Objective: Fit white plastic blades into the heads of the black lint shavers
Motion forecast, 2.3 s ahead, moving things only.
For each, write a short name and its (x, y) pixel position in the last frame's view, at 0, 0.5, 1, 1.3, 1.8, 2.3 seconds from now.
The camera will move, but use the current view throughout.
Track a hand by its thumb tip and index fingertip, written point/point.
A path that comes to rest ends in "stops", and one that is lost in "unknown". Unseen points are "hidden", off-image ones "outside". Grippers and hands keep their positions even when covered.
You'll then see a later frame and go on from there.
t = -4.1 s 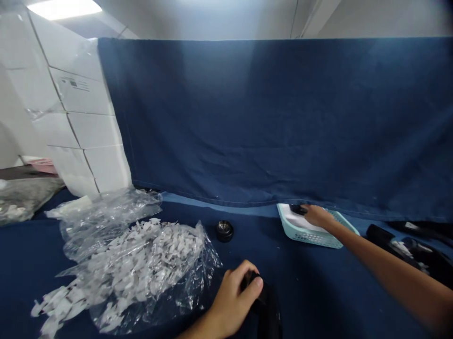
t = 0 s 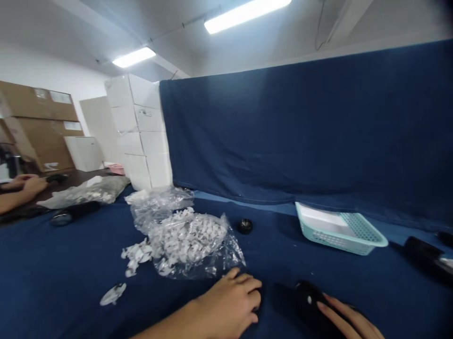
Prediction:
white plastic blade: hidden hidden (254, 249) (314, 286) (315, 292) (313, 291)
left hand: (261, 331)/(260, 314) (194, 207)/(192, 203) (243, 238)/(248, 240) (296, 282)/(311, 280) (302, 290)/(318, 291) (298, 288)/(313, 289)

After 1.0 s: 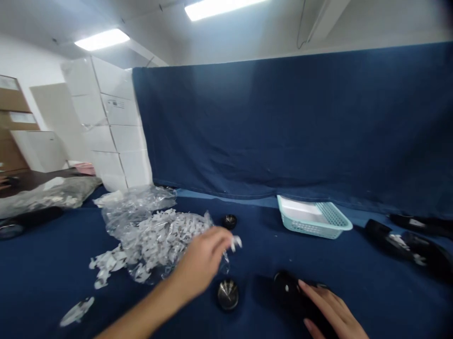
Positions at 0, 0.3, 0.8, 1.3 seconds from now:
white plastic blade: (234, 243) (288, 271) (291, 276) (288, 276)
left hand: (223, 233)/(228, 234) (273, 270)/(287, 266) (279, 276)/(293, 275) (276, 274)/(288, 273)

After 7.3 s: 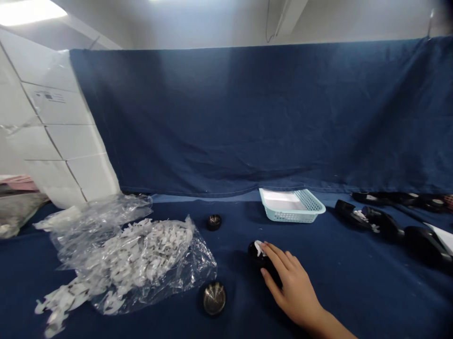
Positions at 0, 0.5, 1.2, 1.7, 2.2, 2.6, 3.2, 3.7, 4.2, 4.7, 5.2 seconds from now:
black lint shaver: (266, 264) (264, 262) (260, 265) (278, 272) (302, 326) (304, 336) (303, 328) (299, 320) (302, 329) (315, 334) outside
white plastic blade: (260, 249) (258, 247) (259, 247) (276, 267) (301, 296) (295, 297) (297, 297) (296, 297) (295, 293) (300, 297) (297, 302)
right hand: (267, 269)/(259, 244) (266, 268)/(259, 244) (269, 269)/(260, 246) (292, 285)/(267, 259) (318, 293)/(282, 288) (298, 289)/(298, 302) (307, 300)/(288, 289) (304, 280)/(289, 270) (311, 274)/(294, 272) (320, 290)/(301, 285) (311, 323)/(290, 298)

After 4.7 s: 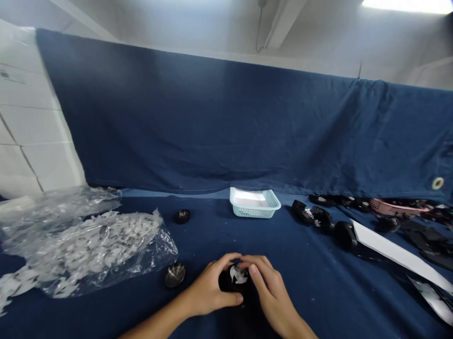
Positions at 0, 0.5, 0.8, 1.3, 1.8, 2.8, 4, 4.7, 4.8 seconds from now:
black lint shaver: (243, 299) (233, 304) (236, 304) (235, 303) (237, 305) stops
right hand: (251, 266)/(240, 264) (239, 289)/(228, 273) (249, 270)/(237, 258) (243, 285)/(234, 264) (247, 285)/(235, 267) (243, 288)/(233, 286) (244, 284)/(237, 274) (248, 284)/(241, 283) (246, 288)/(238, 285)

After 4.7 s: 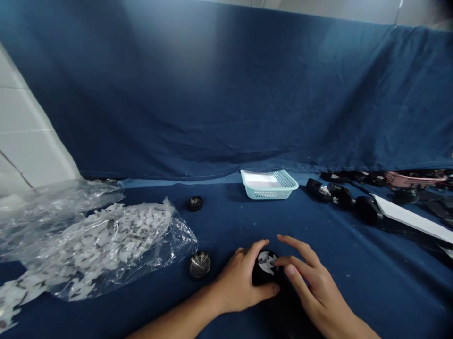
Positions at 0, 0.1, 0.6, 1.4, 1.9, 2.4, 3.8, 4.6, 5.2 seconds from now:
white plastic blade: (268, 263) (267, 262) (269, 262) (270, 263) (273, 265) (273, 270) (274, 274) stops
left hand: (278, 294)/(268, 242) (278, 293)/(268, 241) (278, 292)/(266, 239) (215, 197)/(231, 220) (260, 268)/(262, 252) (273, 295)/(272, 263) (276, 309)/(273, 255) (276, 312)/(274, 269) (281, 317)/(279, 262)
right hand: (286, 269)/(274, 267) (284, 273)/(273, 269) (283, 270)/(270, 249) (284, 245)/(271, 246) (282, 249)/(269, 246) (280, 254)/(266, 251) (283, 261)/(270, 256) (288, 265)/(277, 276) (288, 261)/(277, 273)

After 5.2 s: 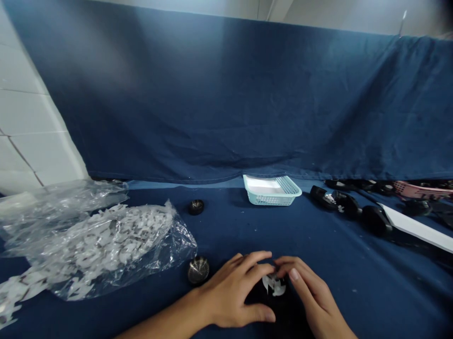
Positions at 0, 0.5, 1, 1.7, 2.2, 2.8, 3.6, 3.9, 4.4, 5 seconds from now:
black lint shaver: (282, 312) (282, 311) (280, 312) (280, 312) (281, 313) (287, 314) (287, 289) (285, 285) (282, 289) (282, 289)
white plastic blade: (275, 284) (274, 284) (272, 286) (272, 284) (272, 284) (279, 285) (282, 262) (281, 254) (275, 257) (275, 255)
left hand: (281, 331)/(280, 271) (273, 311)/(270, 267) (281, 328)/(271, 263) (279, 323)/(272, 262) (280, 325)/(266, 271) (271, 303)/(272, 259) (271, 307)/(277, 273) (270, 294)/(274, 256) (281, 313)/(275, 253) (276, 296)/(277, 251)
right hand: (290, 271)/(278, 283) (289, 273)/(282, 285) (280, 272)/(274, 272) (276, 289)/(271, 269) (281, 272)/(272, 269) (295, 278)/(276, 259) (296, 259)/(283, 244) (295, 254)/(282, 244) (288, 261)/(277, 245) (287, 258)/(276, 247)

